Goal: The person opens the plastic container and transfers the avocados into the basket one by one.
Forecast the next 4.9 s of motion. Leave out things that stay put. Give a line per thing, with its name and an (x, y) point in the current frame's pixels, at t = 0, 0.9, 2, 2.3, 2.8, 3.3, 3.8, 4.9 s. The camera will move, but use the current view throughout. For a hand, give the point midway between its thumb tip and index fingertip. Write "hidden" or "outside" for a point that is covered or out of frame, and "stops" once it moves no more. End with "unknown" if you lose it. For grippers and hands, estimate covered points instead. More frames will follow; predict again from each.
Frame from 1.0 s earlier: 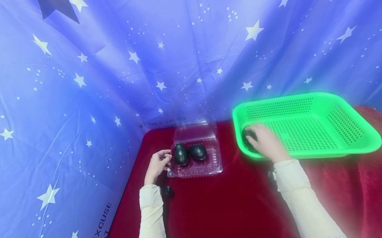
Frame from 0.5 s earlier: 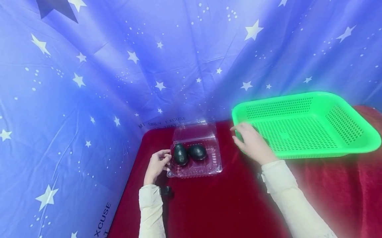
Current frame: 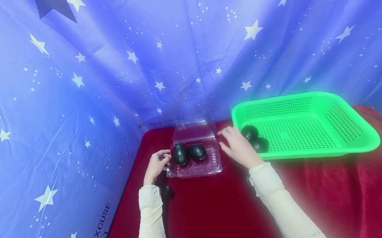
dark avocado: (198, 153) (198, 153) (196, 153) (197, 155) (197, 157) (198, 157) (198, 155) (206, 149)
right hand: (224, 139) (209, 148) (202, 157) (202, 158) (201, 159) (201, 158) (200, 157) (209, 150)

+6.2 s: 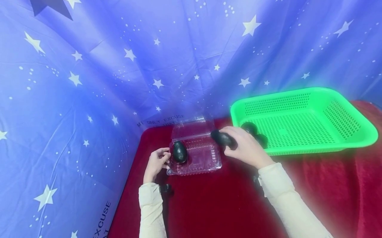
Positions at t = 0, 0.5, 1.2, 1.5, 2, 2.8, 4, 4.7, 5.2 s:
dark avocado: (224, 139) (231, 136) (243, 132) (252, 132) (260, 131) (266, 131) stops
right hand: (227, 139) (234, 136) (246, 132) (253, 131) (262, 131) (268, 129) stops

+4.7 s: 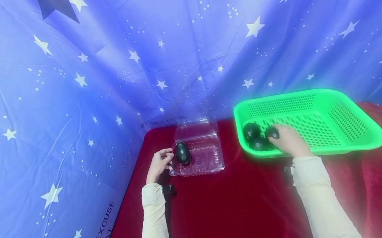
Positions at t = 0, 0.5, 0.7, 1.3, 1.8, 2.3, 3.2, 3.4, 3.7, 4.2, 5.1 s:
right hand: (276, 132) (274, 131) (271, 129) (256, 129) (244, 132) (230, 137) (211, 146) (207, 148) (202, 151) (193, 153) (189, 157)

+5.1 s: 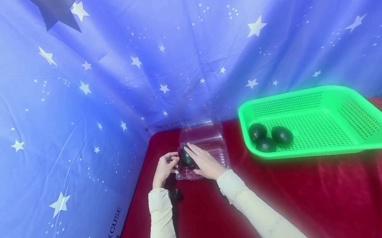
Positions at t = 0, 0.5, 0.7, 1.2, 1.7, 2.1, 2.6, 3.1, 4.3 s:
dark avocado: (188, 157) (188, 161) (189, 163) (192, 161) (195, 158) (196, 156) (200, 153) (206, 149) (225, 141)
right hand: (194, 161) (192, 163) (191, 166) (196, 163) (198, 159) (200, 157) (203, 154) (210, 150) (229, 140)

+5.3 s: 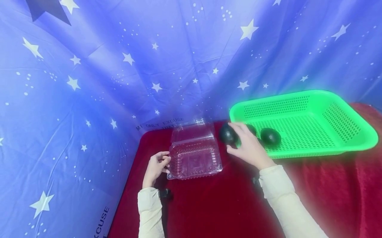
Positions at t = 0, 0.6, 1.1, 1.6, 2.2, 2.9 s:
dark avocado: (229, 135) (240, 133) (254, 132) (259, 132) (262, 133) (267, 133)
right hand: (233, 135) (243, 132) (256, 132) (261, 133) (265, 134) (271, 133)

